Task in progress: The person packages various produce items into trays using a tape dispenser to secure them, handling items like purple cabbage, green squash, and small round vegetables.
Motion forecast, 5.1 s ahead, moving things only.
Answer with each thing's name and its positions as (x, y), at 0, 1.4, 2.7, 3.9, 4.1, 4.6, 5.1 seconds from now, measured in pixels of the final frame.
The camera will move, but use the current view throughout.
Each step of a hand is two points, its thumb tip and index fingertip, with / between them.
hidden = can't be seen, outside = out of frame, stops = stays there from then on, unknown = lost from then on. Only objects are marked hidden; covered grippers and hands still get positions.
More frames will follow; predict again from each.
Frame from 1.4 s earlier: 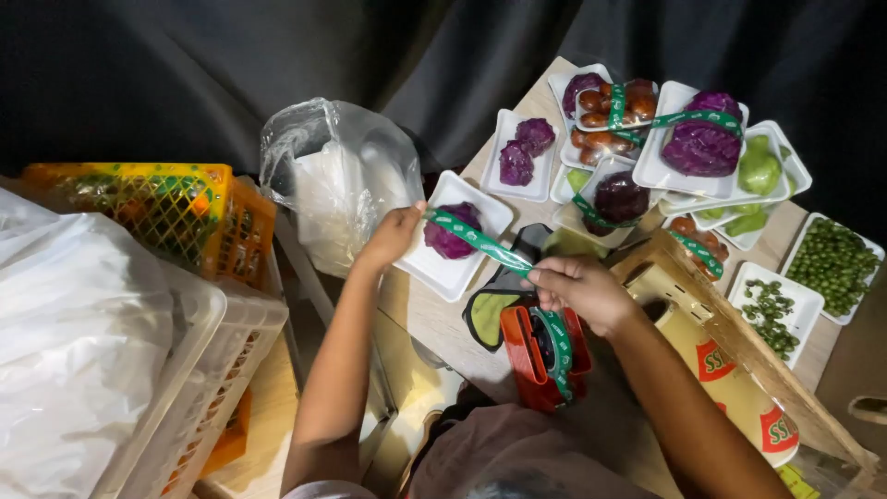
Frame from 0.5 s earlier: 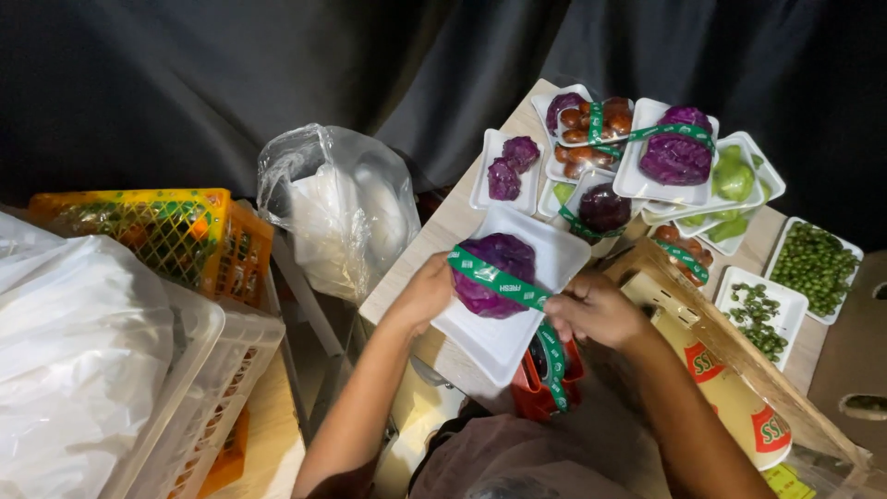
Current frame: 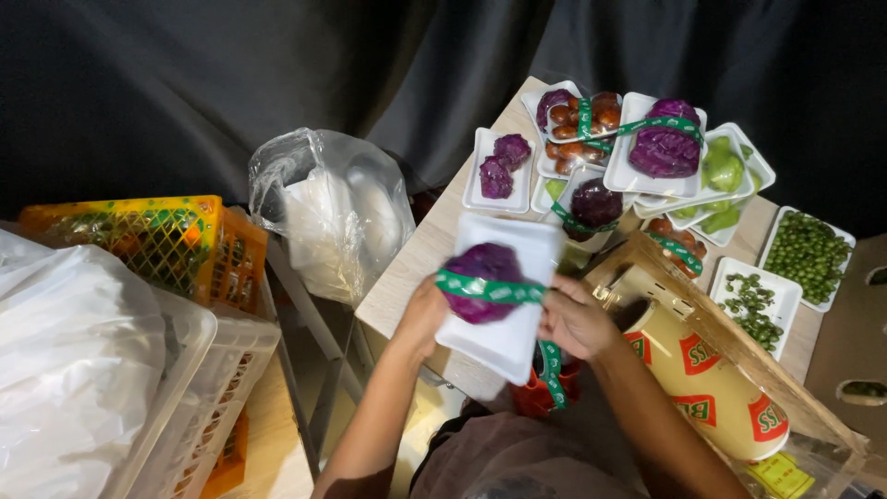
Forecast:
tray with small purple cabbage: (496, 295) (446, 244) stops
red tape dispenser: (546, 380) (543, 360) (549, 371) (547, 365) (543, 353) stops
green printed tape strip: (491, 288) (445, 229) stops
green printed tape strip: hidden hidden (607, 464) (623, 484) (619, 482) (666, 430) (548, 135)
left hand: (444, 266)/(460, 277) (552, 437)/(539, 440) (564, 429)/(569, 429) (576, 414)/(584, 431) (561, 416)/(573, 419) (618, 398)/(625, 385) (476, 127)/(479, 121)
right hand: (539, 295)/(527, 287) (577, 387)/(573, 375) outside outside outside outside/(751, 483) (616, 133)/(605, 100)

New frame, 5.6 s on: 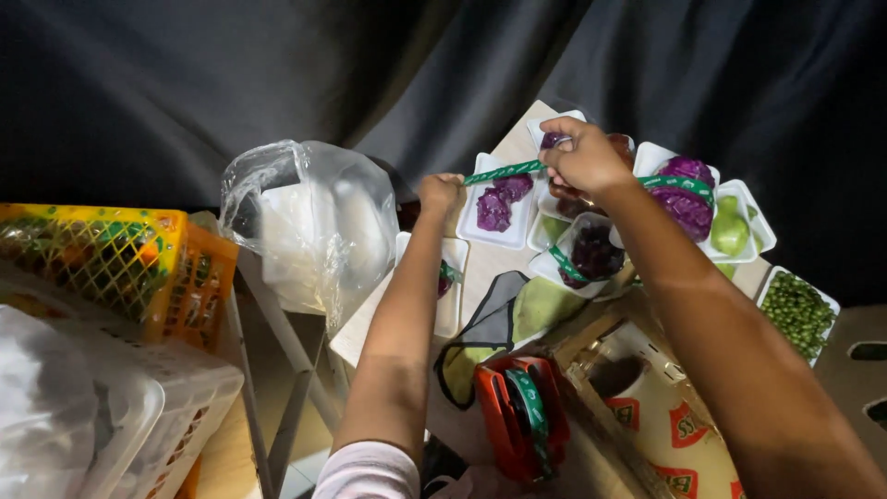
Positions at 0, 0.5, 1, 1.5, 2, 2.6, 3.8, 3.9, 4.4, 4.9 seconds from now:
tray with two purple cabbage pieces: (500, 202) (500, 202) (498, 200) (495, 195) (480, 156) (547, 231) (500, 204) stops
tray with round purple cabbage: (553, 134) (553, 134) (553, 134) (553, 134) (553, 134) hidden (555, 140) (555, 141) (581, 102) (576, 90)
green printed tape strip: (504, 172) (508, 178) (517, 180) (517, 179) (504, 156) (541, 231) (517, 199) stops
left hand: (460, 177)/(459, 179) (462, 182)/(466, 191) (474, 164)/(462, 182) (471, 156)/(465, 174) (447, 108)/(454, 121) (523, 151)/(542, 179) (529, 121)/(510, 134) (537, 116)/(522, 136) (558, 76)/(554, 80) (577, 64)/(578, 56)
right hand: (542, 157)/(538, 129) (550, 160)/(548, 137) (560, 160)/(555, 140) (569, 166)/(560, 152) (573, 164)/(569, 170) (593, 243)/(590, 244) (645, 400)/(642, 412) (646, 403)/(643, 416) (642, 405)/(639, 414) (661, 383)/(655, 398)

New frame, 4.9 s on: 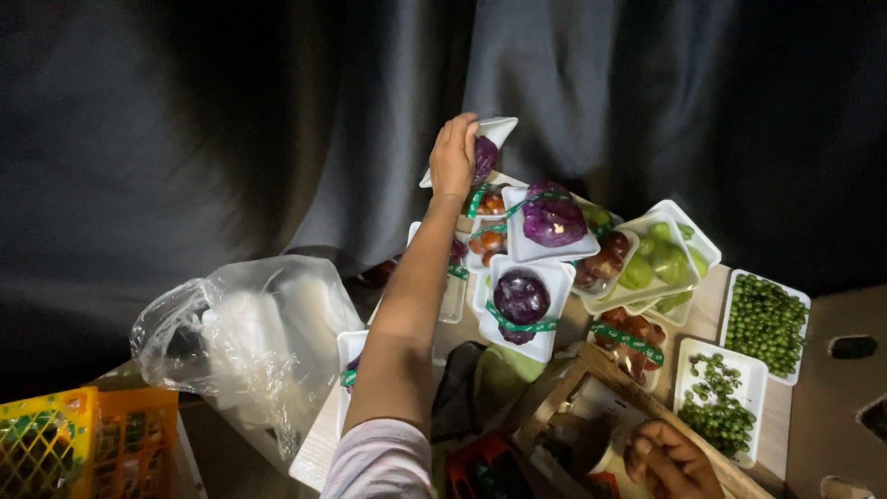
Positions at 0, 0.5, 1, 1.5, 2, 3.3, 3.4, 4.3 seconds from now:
tray with round purple cabbage: (477, 154) (495, 192) (434, 429) (436, 458) (442, 475) (466, 496) stops
red tape dispenser: (485, 470) (485, 470) (502, 490) (513, 477) outside outside outside outside
left hand: (472, 127)/(473, 118) (418, 142)/(438, 138) (363, 423)/(376, 410) (364, 479)/(379, 461) outside/(388, 487) outside outside outside
right hand: (639, 436)/(637, 454) (642, 445)/(637, 453) outside outside outside outside outside outside

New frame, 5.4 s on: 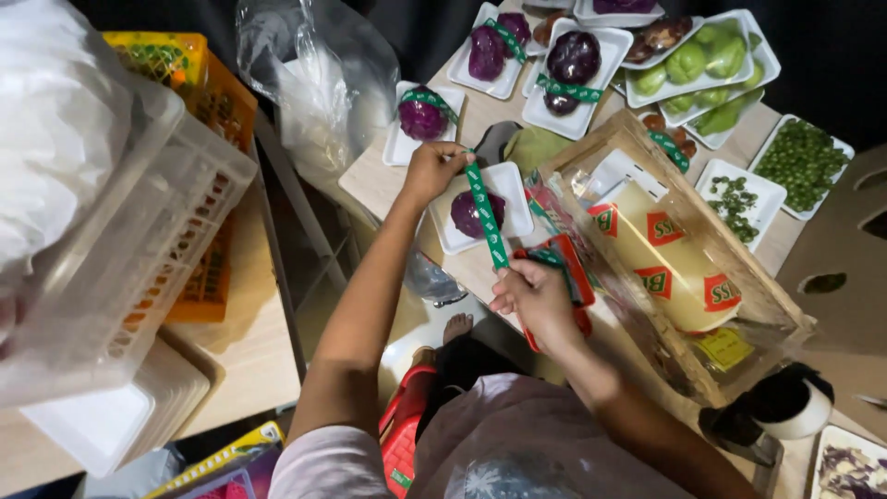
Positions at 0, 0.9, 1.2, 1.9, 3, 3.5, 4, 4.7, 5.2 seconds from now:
tray with round purple cabbage: (480, 209) (484, 210) (483, 214) (477, 196) (477, 232) (492, 8) (512, 22) (517, 16) (517, 16)
red tape dispenser: (557, 281) (557, 281) (557, 281) (557, 281) hidden (520, 286) (524, 281) (535, 297) (533, 295)
green printed tape strip: (486, 215) (490, 223) (492, 232) (492, 218) (449, 264) (498, 21) (517, 26) stops
left hand: (474, 157)/(475, 155) (481, 166)/(473, 172) (489, 172)/(470, 181) (475, 148)/(468, 177) (472, 155)/(483, 177) outside/(467, 3) outside/(483, 13) (400, 136)/(367, 136) (416, 132)/(383, 126)
right hand: (504, 273)/(501, 270) (503, 262)/(497, 264) (507, 266)/(501, 267) (519, 262)/(514, 262) (490, 249)/(485, 244) (514, 229)/(506, 249) (512, 229)/(508, 247) (567, 270)/(555, 278) (561, 277)/(551, 283)

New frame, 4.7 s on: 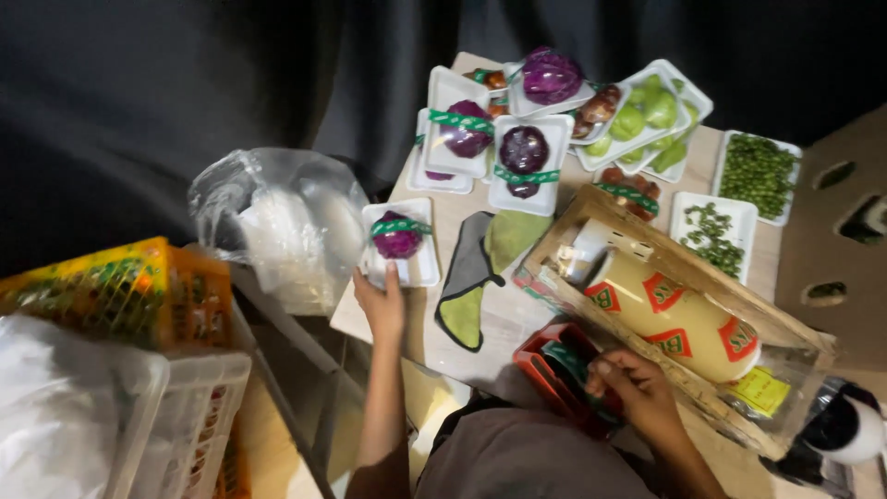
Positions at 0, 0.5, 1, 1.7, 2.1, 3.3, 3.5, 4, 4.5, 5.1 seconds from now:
tray of green squash: (635, 114) (635, 114) (635, 114) (659, 101) (703, 97) (439, 251) (444, 263) (442, 245) (523, 218) (583, 267)
grey and green cloth: (480, 263) (480, 263) (480, 263) (480, 263) (480, 263) (472, 324) (473, 331) (591, 289) (570, 237) (585, 184)
tray of dark red tomatoes: (596, 111) (596, 111) (596, 111) (601, 84) (599, 81) (602, 138) stops
left hand: (390, 266)/(354, 268) (402, 254)/(367, 254) (548, 145)/(521, 105) (615, 116)/(634, 88) (614, 97)/(630, 68) (393, 251)/(412, 237) (410, 261)/(415, 239) (390, 233)/(440, 202) (485, 193)/(520, 177) (545, 225)/(548, 195)
right hand: (600, 363)/(590, 373) (597, 374)/(588, 382) (628, 345)/(624, 355) (682, 99)/(670, 112) (749, 116)/(734, 121) (474, 220)/(468, 223) (438, 245)/(440, 244) (635, 288)/(644, 277) (567, 213)/(600, 171) (563, 119)/(589, 97)

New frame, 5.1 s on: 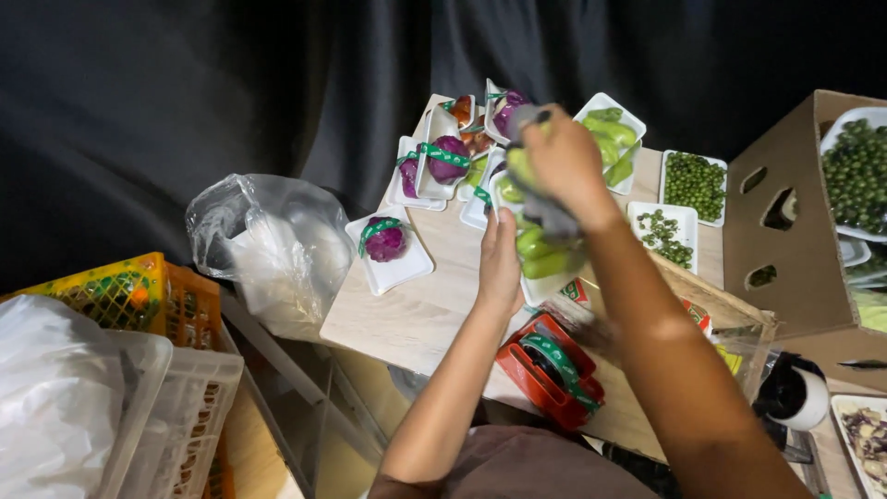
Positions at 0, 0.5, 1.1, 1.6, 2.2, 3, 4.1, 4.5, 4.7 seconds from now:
tray of green squash: (538, 236) (502, 191) (483, 211) (448, 286) (452, 330) stops
grey and green cloth: (543, 187) (570, 209) (734, 307) (694, 301) (703, 304) stops
green printed tape strip: hidden hidden hidden hidden hidden (617, 436) (657, 475) (645, 487) (577, 447)
left hand: (506, 210)/(508, 188) (466, 184)/(463, 174) (419, 201)/(472, 180) (446, 246)/(453, 250) (442, 281)/(452, 275) (596, 434)/(601, 422) (599, 407)/(620, 414) (590, 442)/(596, 432) (523, 399)/(505, 414)
right hand: (517, 128)/(539, 112) (533, 259)/(541, 233) (806, 279)/(798, 287) (754, 291)/(800, 281) (593, 401)/(585, 387) (648, 465)/(644, 483) outside outside (638, 491)/outside

